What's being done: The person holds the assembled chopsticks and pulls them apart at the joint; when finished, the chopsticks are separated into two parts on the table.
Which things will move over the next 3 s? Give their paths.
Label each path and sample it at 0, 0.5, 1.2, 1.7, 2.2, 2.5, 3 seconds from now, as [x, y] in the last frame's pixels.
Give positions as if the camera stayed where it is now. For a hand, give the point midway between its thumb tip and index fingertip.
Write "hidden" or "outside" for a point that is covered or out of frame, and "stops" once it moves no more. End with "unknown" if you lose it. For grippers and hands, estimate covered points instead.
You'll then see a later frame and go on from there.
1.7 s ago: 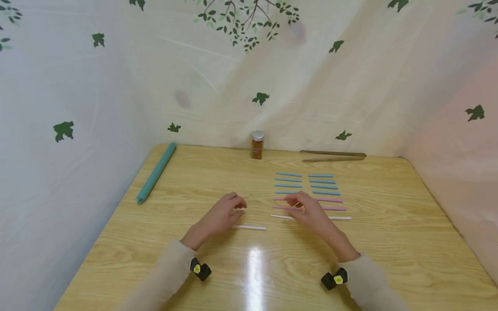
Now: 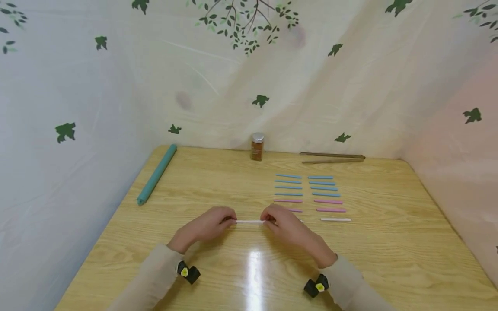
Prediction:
white chopstick tip half: [234, 222] [240, 215] [245, 216] [245, 216] [205, 196] [228, 203] hidden
white chopstick handle half: [262, 222] [267, 216] [272, 216] [273, 217] [323, 204] [325, 209] hidden
left hand: [237, 222] [247, 216] [255, 217] [255, 217] [217, 197] [237, 203] unknown
right hand: [263, 222] [260, 218] [264, 218] [267, 218] [318, 204] [320, 210] unknown

